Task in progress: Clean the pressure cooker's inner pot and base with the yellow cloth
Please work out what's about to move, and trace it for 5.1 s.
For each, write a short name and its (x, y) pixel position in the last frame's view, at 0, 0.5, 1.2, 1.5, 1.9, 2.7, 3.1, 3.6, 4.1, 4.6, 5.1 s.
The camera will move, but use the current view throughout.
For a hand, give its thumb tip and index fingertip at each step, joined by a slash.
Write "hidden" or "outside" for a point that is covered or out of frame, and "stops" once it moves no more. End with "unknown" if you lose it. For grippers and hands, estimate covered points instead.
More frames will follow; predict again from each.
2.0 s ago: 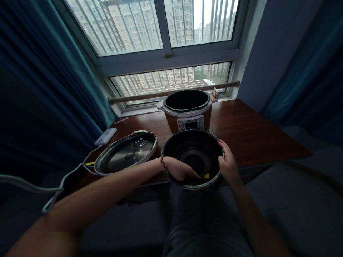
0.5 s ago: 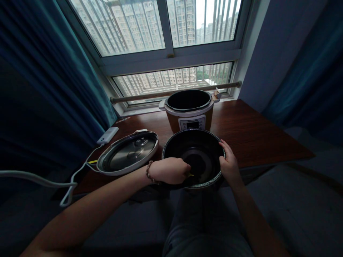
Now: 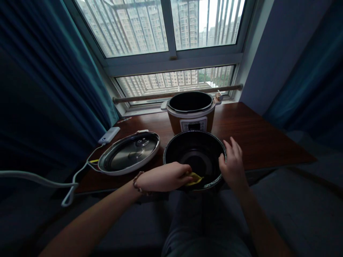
yellow cloth with dark trim: (193, 179) (177, 181) (206, 155) (189, 144) (187, 148) (194, 177) (200, 163) (207, 147) (186, 185) (208, 176) (210, 139)
left hand: (194, 179)/(193, 181) (169, 158)/(172, 153) (168, 161)/(165, 150) stops
right hand: (221, 154)/(221, 142) (174, 175)/(182, 183) (214, 163)/(212, 162) (194, 146)/(193, 146) (190, 149)/(189, 151) (189, 187)/(191, 185) unknown

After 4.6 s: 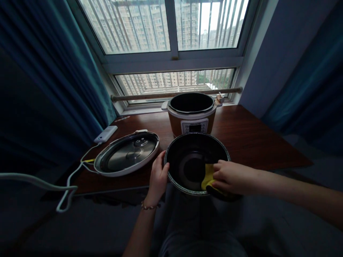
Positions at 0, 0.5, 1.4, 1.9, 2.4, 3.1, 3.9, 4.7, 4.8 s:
yellow cloth with dark trim: (210, 178) (212, 141) (225, 174) (195, 200) (203, 186) (169, 158) (188, 138) (198, 196) (207, 194)
left hand: (167, 162)/(167, 152) (168, 162)/(167, 151) (167, 162)/(167, 152) (167, 161)/(166, 152) (214, 204)/(214, 183) (163, 164)/(171, 159) (182, 138)/(186, 138) (201, 196)/(205, 190) (210, 198)/(214, 188)
right hand: (212, 182)/(219, 186) (217, 147)/(215, 150) (215, 175)/(219, 173) (204, 188)/(199, 179) (217, 176)/(211, 166) (228, 169)/(229, 156) stops

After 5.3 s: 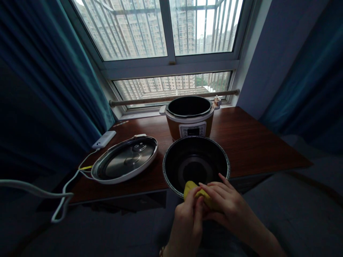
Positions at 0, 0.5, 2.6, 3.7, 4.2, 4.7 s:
gold inner pot with black interior: (196, 166) (195, 166) (204, 166) (200, 164) stops
yellow cloth with dark trim: (197, 194) (226, 179) (231, 168) hidden hidden hidden
left hand: (200, 200)/(205, 189) (192, 197)/(195, 188) (188, 184)/(192, 187) (193, 199)/(191, 184) outside (184, 175)/(190, 180)
right hand: (206, 214)/(199, 186) (250, 177)/(242, 170) (232, 174)/(224, 166) unknown

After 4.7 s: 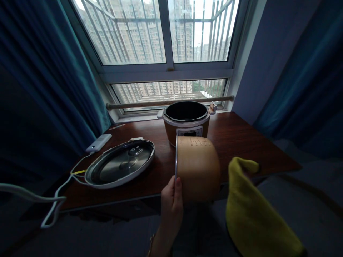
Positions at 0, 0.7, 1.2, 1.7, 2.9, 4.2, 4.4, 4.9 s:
gold inner pot with black interior: (197, 168) (193, 168) (195, 167) (192, 168) (191, 165) (183, 166) (187, 166) (191, 167)
yellow cloth with dark trim: hidden (206, 169) (209, 168) (212, 158) (198, 159) (206, 168) (211, 155) (217, 145)
left hand: (180, 178)/(186, 183) (182, 190)/(188, 191) (183, 201)/(188, 193) (187, 212)/(190, 198) (185, 209)/(191, 198) (186, 201)/(186, 195) (163, 202)/(156, 198) (192, 205)/(192, 213)

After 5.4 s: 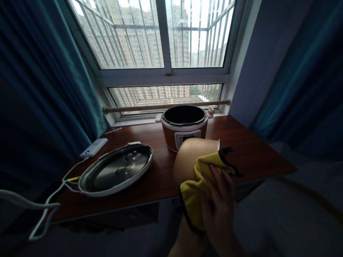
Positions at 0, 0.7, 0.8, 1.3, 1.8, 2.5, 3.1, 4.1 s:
gold inner pot with black interior: (196, 170) (198, 167) (199, 167) (206, 169) (207, 169) (200, 170) (198, 169) (194, 169)
yellow cloth with dark trim: (205, 184) (197, 178) (196, 179) (196, 182) (199, 182) (190, 171) (197, 179) (198, 192)
left hand: (209, 230)/(202, 205) (182, 189)/(175, 182) (179, 187)/(173, 181) (197, 178)/(200, 167) (218, 196)/(208, 175) (203, 150)/(205, 141) (213, 184)/(215, 167) (214, 206)/(216, 193)
right hand: (203, 194)/(202, 175) (200, 212)/(200, 198) (202, 213)/(198, 203) (218, 208)/(213, 203) (229, 194)/(222, 189) (219, 190)/(210, 186) (220, 186)/(209, 188) (218, 200)/(210, 209)

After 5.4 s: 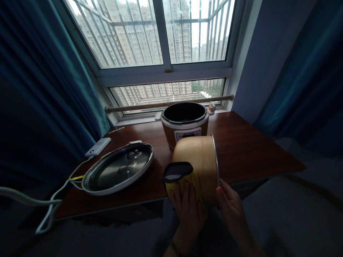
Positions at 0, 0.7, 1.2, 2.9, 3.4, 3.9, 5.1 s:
gold inner pot with black interior: (196, 169) (194, 169) (194, 172) (197, 169) (215, 175) (205, 181) (195, 178)
yellow cloth with dark trim: (182, 184) (196, 186) (188, 184) (195, 187) (173, 197) (172, 208) hidden
left hand: (195, 201)/(193, 188) (211, 202)/(212, 188) (204, 204)/(202, 186) (204, 204)/(209, 194) (165, 182)/(168, 178) (163, 189)/(166, 185) unknown
right hand: (215, 188)/(206, 181) (217, 185)/(211, 195) (215, 182)/(204, 187) (220, 172)/(209, 174) (243, 181)/(235, 179) (235, 188)/(229, 184) (221, 196)/(211, 196)

